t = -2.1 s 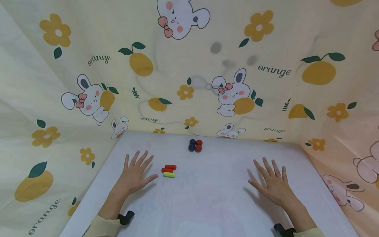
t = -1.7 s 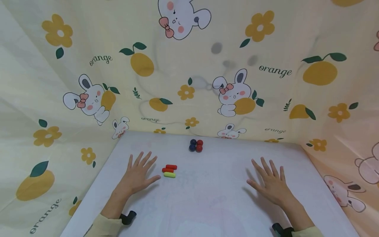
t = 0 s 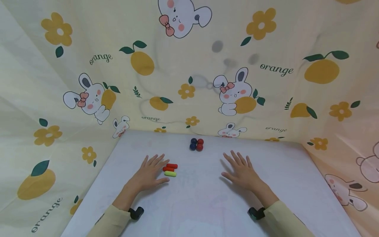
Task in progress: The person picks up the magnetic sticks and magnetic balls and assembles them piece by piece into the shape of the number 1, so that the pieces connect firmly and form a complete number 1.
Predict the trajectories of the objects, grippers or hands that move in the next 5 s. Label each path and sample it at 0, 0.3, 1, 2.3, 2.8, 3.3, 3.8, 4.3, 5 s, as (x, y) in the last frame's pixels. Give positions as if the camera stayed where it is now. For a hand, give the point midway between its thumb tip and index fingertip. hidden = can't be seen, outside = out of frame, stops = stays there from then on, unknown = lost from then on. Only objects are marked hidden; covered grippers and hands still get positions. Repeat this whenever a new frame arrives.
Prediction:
yellow-green magnetic stick: (171, 174) (171, 174) (171, 174) (171, 174) (171, 174) (171, 175) (171, 176) (172, 177) (178, 178)
left hand: (173, 170) (174, 171) (175, 173) (175, 175) (175, 176) (175, 177) (175, 178) (176, 179) (181, 180)

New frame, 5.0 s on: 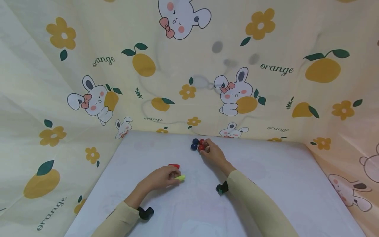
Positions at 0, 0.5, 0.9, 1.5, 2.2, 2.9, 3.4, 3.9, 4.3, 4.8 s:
yellow-green magnetic stick: (180, 178) (185, 176) (191, 175) (197, 172) (203, 171) (207, 170) (208, 168) stops
red magnetic ball: (201, 147) (202, 148) (205, 149) (210, 151) (211, 153) stops
left hand: (183, 180) (189, 179) (194, 178) (202, 175) (207, 171) (211, 169) (212, 167) stops
right hand: (205, 148) (205, 149) (208, 149) (213, 151) (215, 151) (215, 153) stops

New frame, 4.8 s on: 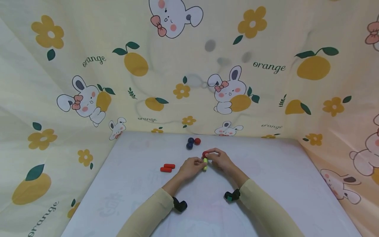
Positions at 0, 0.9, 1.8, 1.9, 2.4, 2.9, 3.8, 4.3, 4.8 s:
left hand: (209, 164) (208, 163) (206, 163) (206, 163) (200, 157) (196, 151) (194, 146) stops

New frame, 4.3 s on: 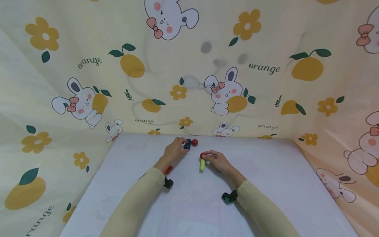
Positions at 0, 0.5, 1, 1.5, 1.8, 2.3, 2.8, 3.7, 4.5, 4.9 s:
dark blue magnetic ball: (187, 146) (187, 146) (186, 147) (186, 149) (187, 149) (188, 151) (190, 156) (192, 165) (195, 171) (197, 173)
left hand: (191, 147) (192, 148) (190, 148) (191, 150) (192, 150) (193, 152) (194, 156) (196, 166) (200, 171) (201, 173)

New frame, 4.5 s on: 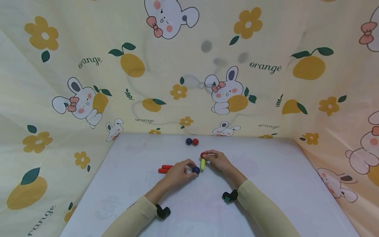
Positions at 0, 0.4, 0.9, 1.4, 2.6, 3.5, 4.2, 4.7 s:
right hand: (207, 155) (207, 154) (207, 154) (207, 154) (207, 154) (209, 153) (210, 158) (209, 162)

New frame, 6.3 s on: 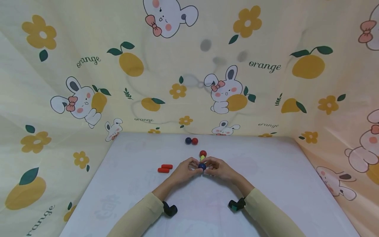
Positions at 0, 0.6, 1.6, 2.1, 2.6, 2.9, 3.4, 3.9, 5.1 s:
left hand: (204, 167) (204, 166) (192, 164) (181, 164) (173, 168) (170, 171) (168, 171) (169, 167) (171, 166)

